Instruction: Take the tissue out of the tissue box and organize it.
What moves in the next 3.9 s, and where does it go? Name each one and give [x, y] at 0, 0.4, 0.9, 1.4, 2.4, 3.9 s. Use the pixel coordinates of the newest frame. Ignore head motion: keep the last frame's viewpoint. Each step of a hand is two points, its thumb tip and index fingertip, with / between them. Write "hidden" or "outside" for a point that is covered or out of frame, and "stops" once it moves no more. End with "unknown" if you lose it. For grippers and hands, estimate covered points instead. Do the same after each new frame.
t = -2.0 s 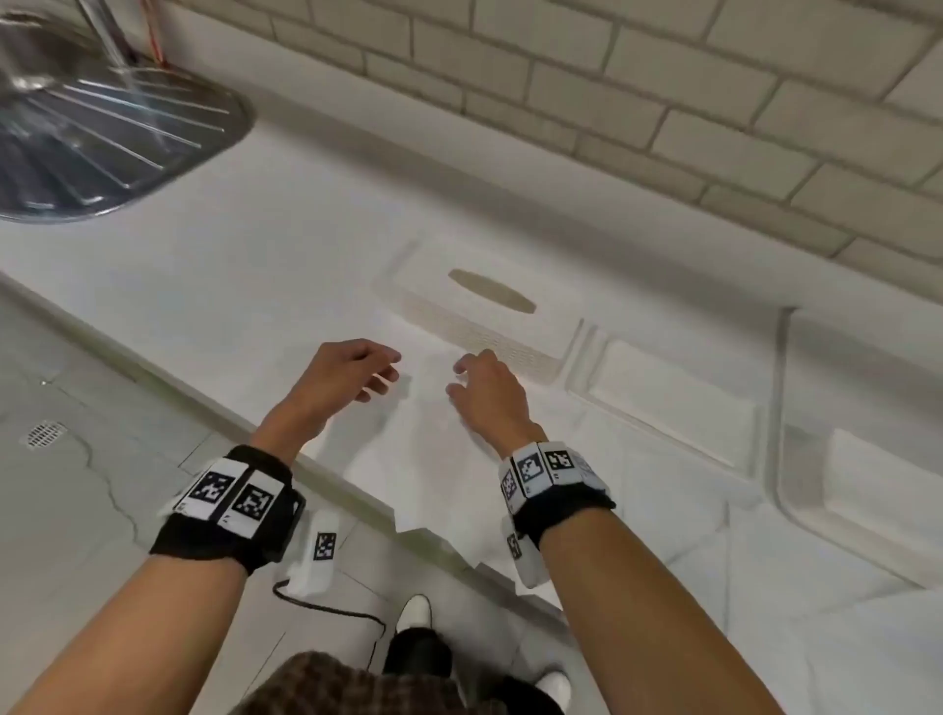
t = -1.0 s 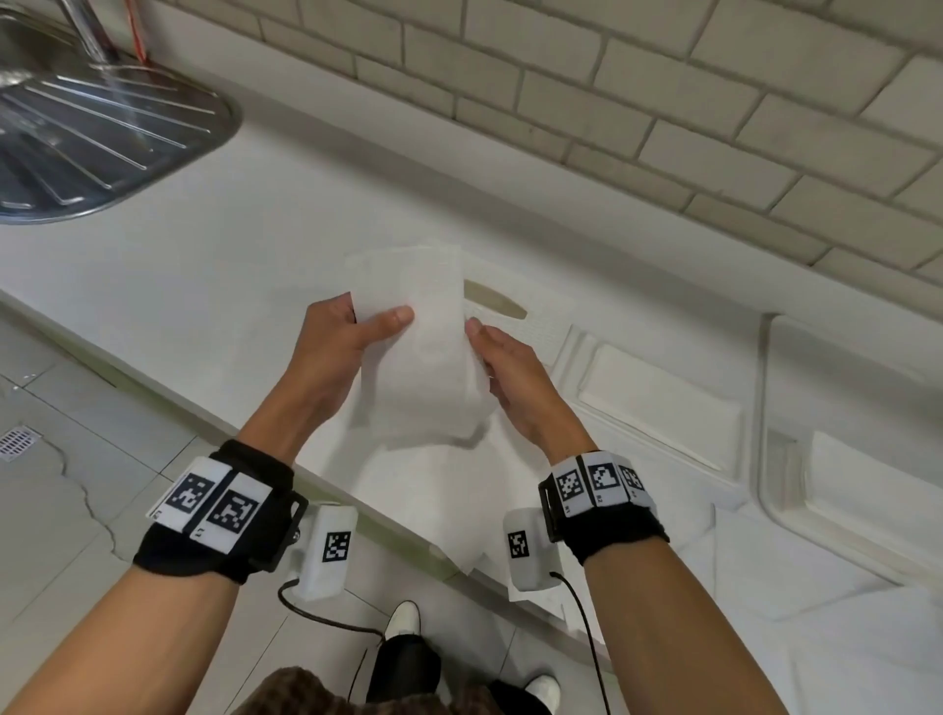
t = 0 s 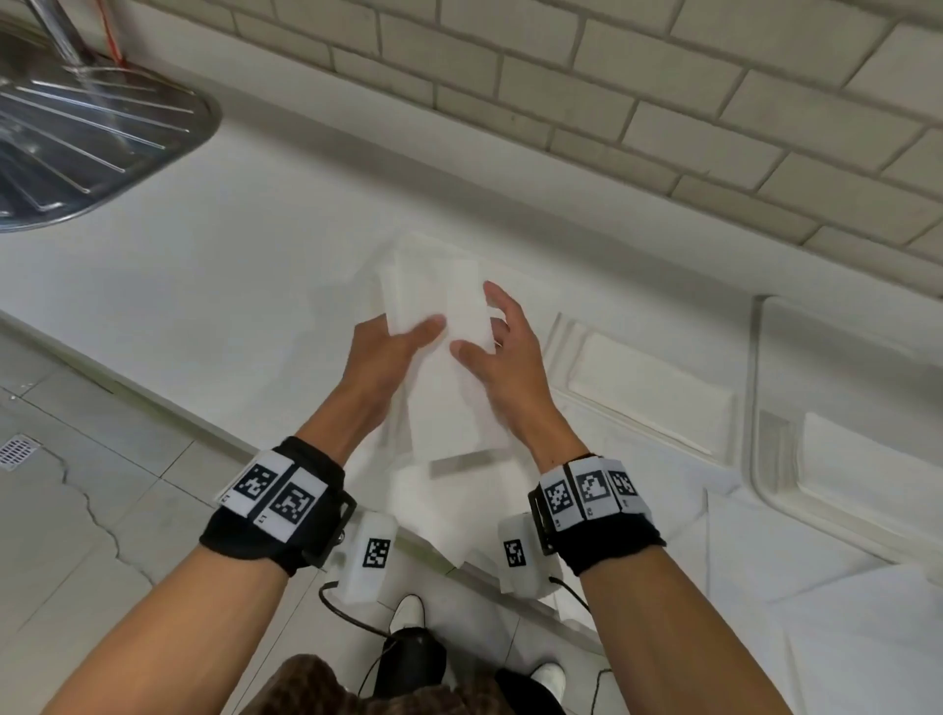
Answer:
bunch of white tissues: [442, 354] [392, 329] [395, 333] [462, 348] [428, 355] [477, 365]
left hand: [439, 309]/[440, 313] [374, 302]/[380, 301] [377, 312]/[384, 308] [427, 303]/[453, 296] [419, 314]/[423, 309] [475, 369]/[468, 330]
right hand: [453, 339]/[481, 282] [445, 448]/[458, 412] [472, 421]/[464, 407] [495, 295]/[502, 286] [469, 444]/[465, 434] [472, 368]/[484, 340]

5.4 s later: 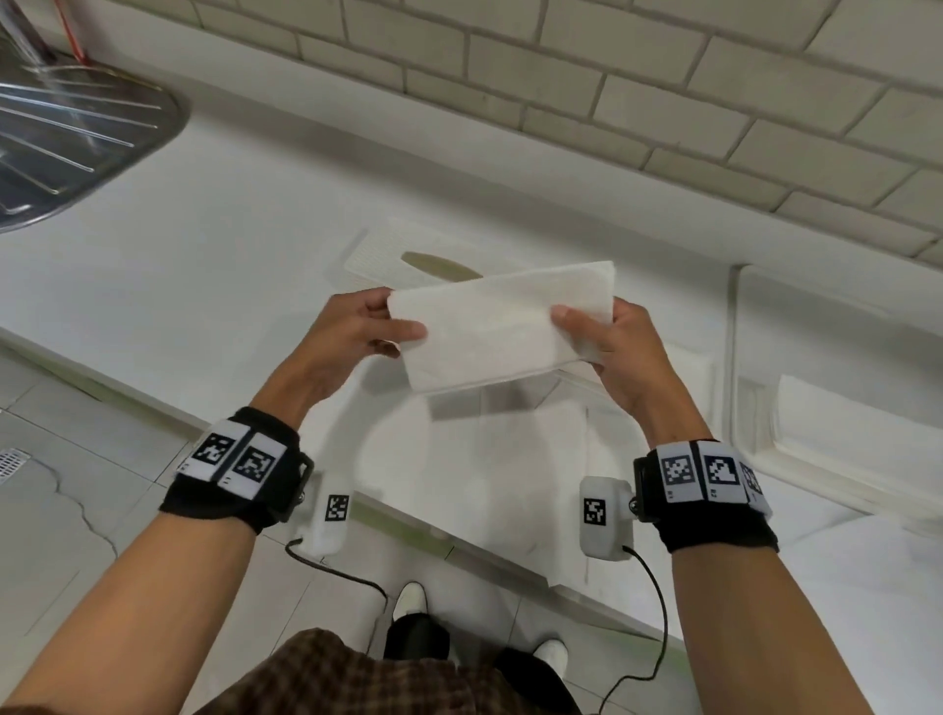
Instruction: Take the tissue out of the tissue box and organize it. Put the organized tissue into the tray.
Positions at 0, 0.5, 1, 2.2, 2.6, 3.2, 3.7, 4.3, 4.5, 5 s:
bunch of white tissues: [501, 327] [459, 367] [460, 383] [639, 356] [630, 360] stops
bunch of white tissues: hidden hidden hidden hidden hidden [526, 452] [489, 448] [472, 353] [466, 347] [563, 343]
left hand: [432, 339]/[426, 308] [417, 379]/[410, 353] [402, 390]/[402, 364] [594, 330]/[582, 314] [588, 338]/[567, 318] [499, 319]/[510, 309] [497, 381]/[492, 347] [469, 311]/[461, 331] [459, 306]/[452, 328] [506, 284]/[499, 294]
right hand: [554, 311]/[554, 300] [499, 384]/[504, 370] [504, 401]/[508, 380] [701, 371]/[713, 358] [691, 384]/[690, 382] [539, 424]/[533, 396] [518, 396]/[509, 388] [514, 445]/[502, 395] [515, 439]/[505, 405] [610, 316]/[621, 315]

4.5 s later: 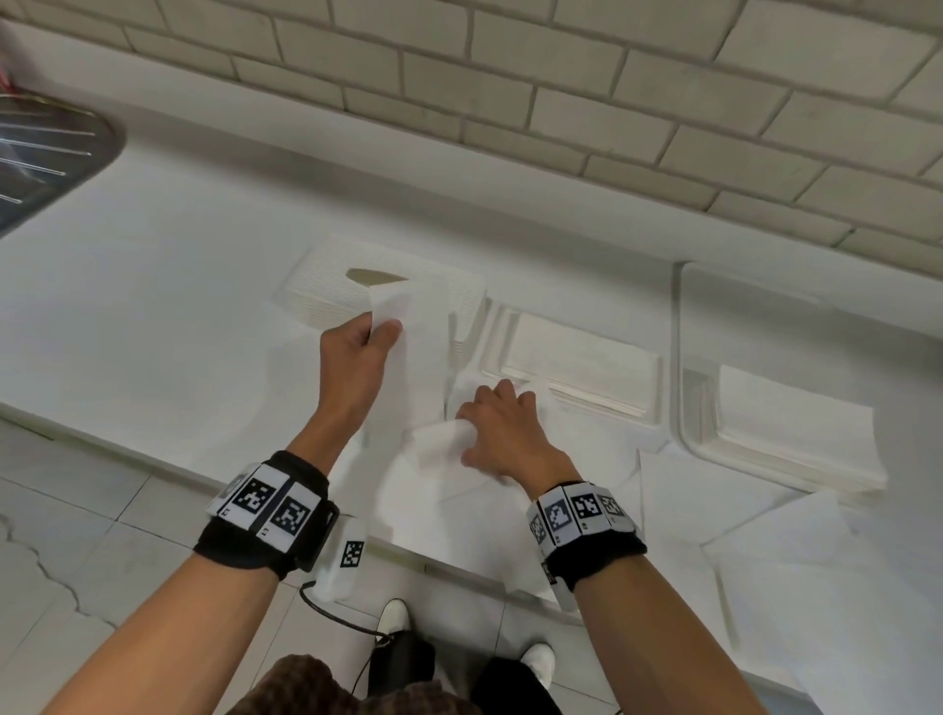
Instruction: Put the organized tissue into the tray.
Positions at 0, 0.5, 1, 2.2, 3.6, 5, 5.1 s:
bunch of white tissues: [408, 361] [497, 352] [529, 380] [551, 386] [530, 352] [538, 380] [541, 389]
left hand: [397, 322]/[395, 343] [440, 297]/[436, 307] [521, 338]/[521, 324] [540, 314]/[563, 324] [490, 300]/[512, 304] [524, 370]/[519, 346] [532, 371]/[527, 352]
right hand: [469, 448]/[459, 414] [538, 323]/[552, 321] [600, 387]/[602, 384] [572, 338]/[580, 335] [557, 337]/[571, 333] [548, 372]/[559, 353] [561, 364]/[571, 349]

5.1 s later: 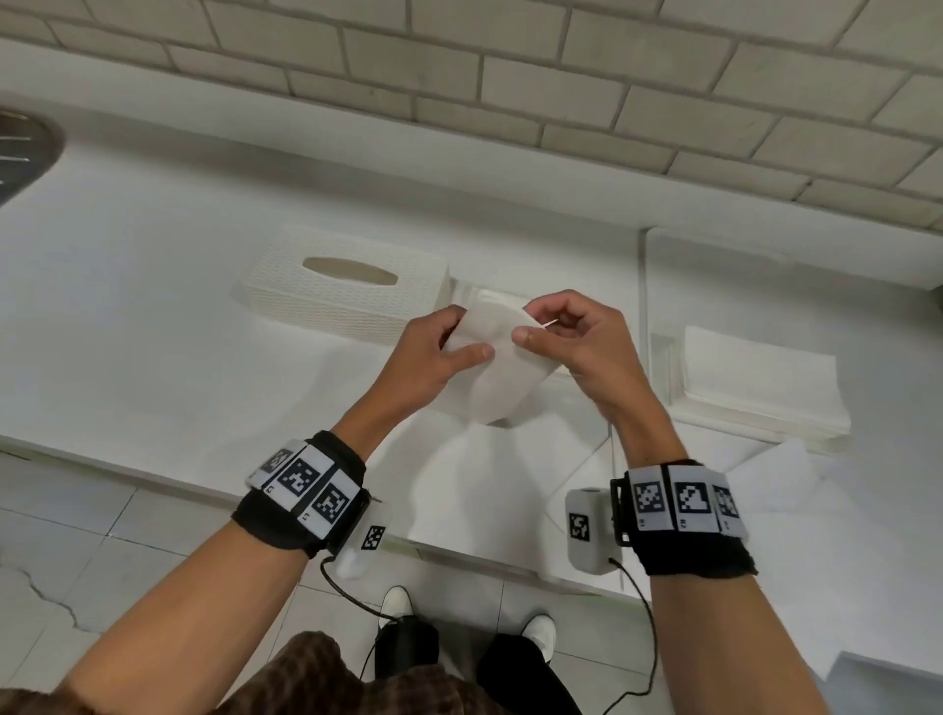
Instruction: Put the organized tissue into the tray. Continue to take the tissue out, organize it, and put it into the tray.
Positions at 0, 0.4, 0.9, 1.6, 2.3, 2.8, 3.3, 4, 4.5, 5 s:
bunch of white tissues: [498, 361] [515, 347] [493, 377] [489, 385] [555, 332] [577, 305] [568, 311] [602, 325] stops
bunch of white tissues: hidden hidden hidden hidden hidden hidden hidden [616, 481] [634, 458] [564, 370]
left hand: [491, 345]/[486, 326] [449, 351]/[450, 325] [437, 374]/[438, 355] [428, 380]/[432, 359] [469, 318]/[466, 315] [500, 300]/[495, 288] [497, 315]/[483, 302] [558, 359]/[571, 350] [637, 416]/[618, 383] [574, 336]/[563, 349]
right hand: [516, 334]/[525, 319] [577, 333]/[574, 319] [539, 396]/[540, 381] [539, 406]/[537, 385] [603, 343]/[607, 335] [615, 326]/[631, 314] [611, 343]/[625, 329] [639, 448]/[653, 417] [646, 413]/[664, 402] [662, 434]/[662, 423]

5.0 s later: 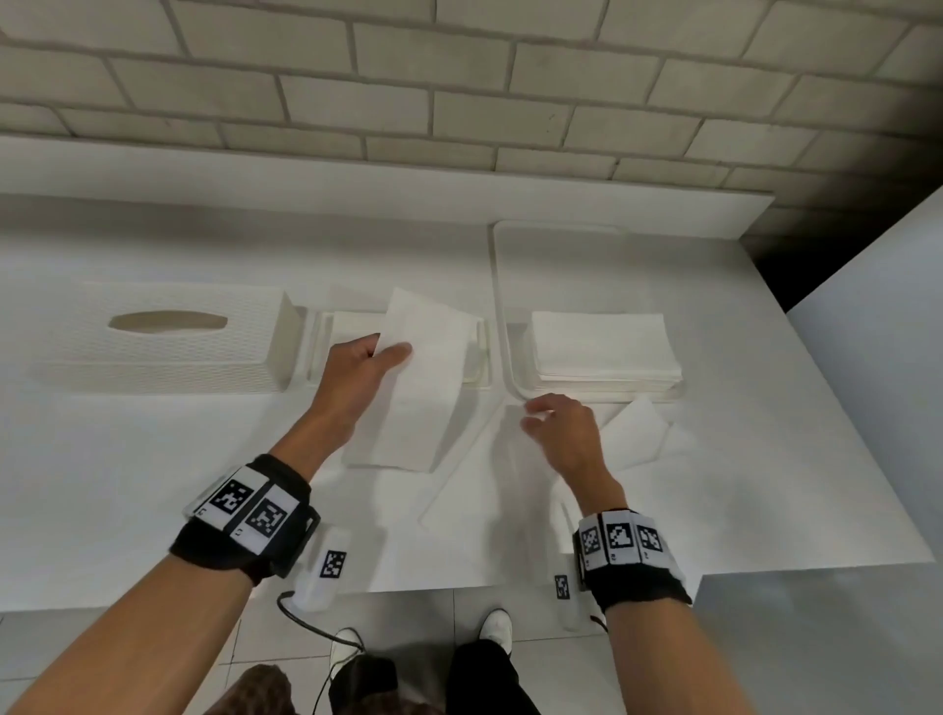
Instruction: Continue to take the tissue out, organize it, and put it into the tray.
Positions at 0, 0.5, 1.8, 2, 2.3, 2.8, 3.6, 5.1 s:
bunch of white tissues: [415, 380] [402, 393] [470, 400] [450, 398] [442, 401] [480, 404] [464, 388] [436, 410]
left hand: [409, 347]/[406, 361] [403, 360]/[394, 377] [463, 361]/[466, 360] [442, 362]/[446, 347] [430, 368]/[440, 353] [452, 355]/[464, 347] [463, 363]/[464, 347] [384, 408]/[387, 392]
right hand: [525, 420]/[525, 409] [483, 456]/[477, 443] [512, 392]/[505, 402] [577, 423]/[561, 405] [546, 446]/[550, 409] [525, 383]/[528, 375] [479, 372]/[480, 355] [477, 430]/[480, 413]

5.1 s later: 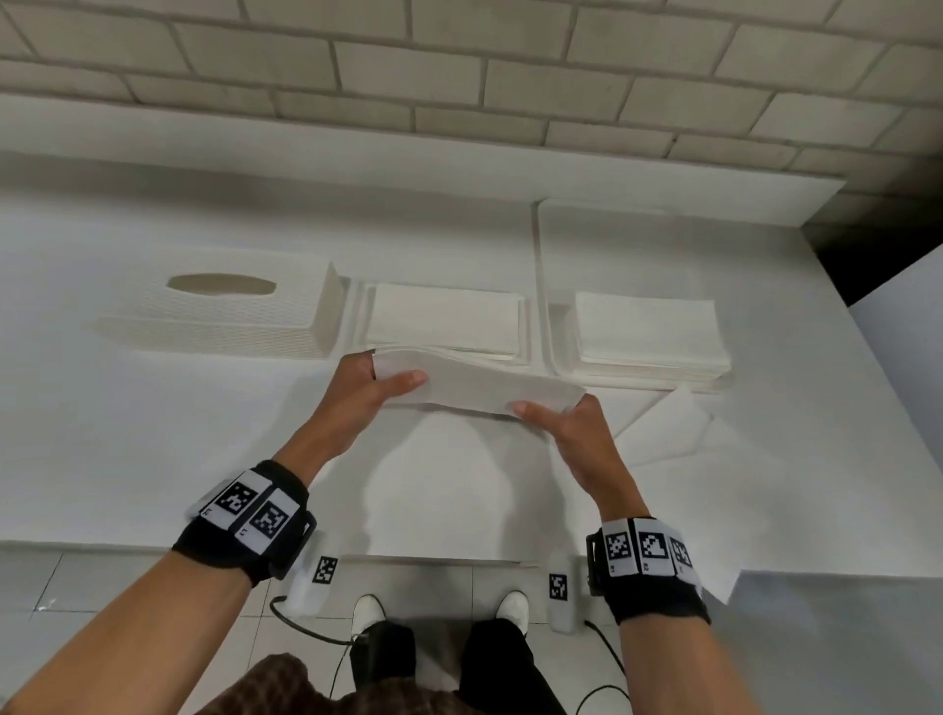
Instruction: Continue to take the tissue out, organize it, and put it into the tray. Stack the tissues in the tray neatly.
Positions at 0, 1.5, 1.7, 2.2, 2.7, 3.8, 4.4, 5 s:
bunch of white tissues: [476, 383] [452, 300] [448, 308] [454, 313] stops
bunch of white tissues: [704, 501] [704, 501] [704, 501] [704, 501] [704, 501] [584, 404] [652, 396] [576, 370]
left hand: [425, 378]/[428, 363] [402, 286]/[391, 277] [403, 295]/[387, 282] [406, 293]/[378, 259] [661, 350]/[671, 340] [614, 367]/[603, 377] [626, 332]/[614, 328] [594, 335]/[599, 329]
right hand: [516, 406]/[520, 390] [509, 295]/[527, 270] [504, 306]/[524, 282] [510, 300]/[533, 277] [723, 444]/[751, 437] [726, 465]/[763, 464] [738, 387]/[732, 372] [666, 442]/[706, 435]

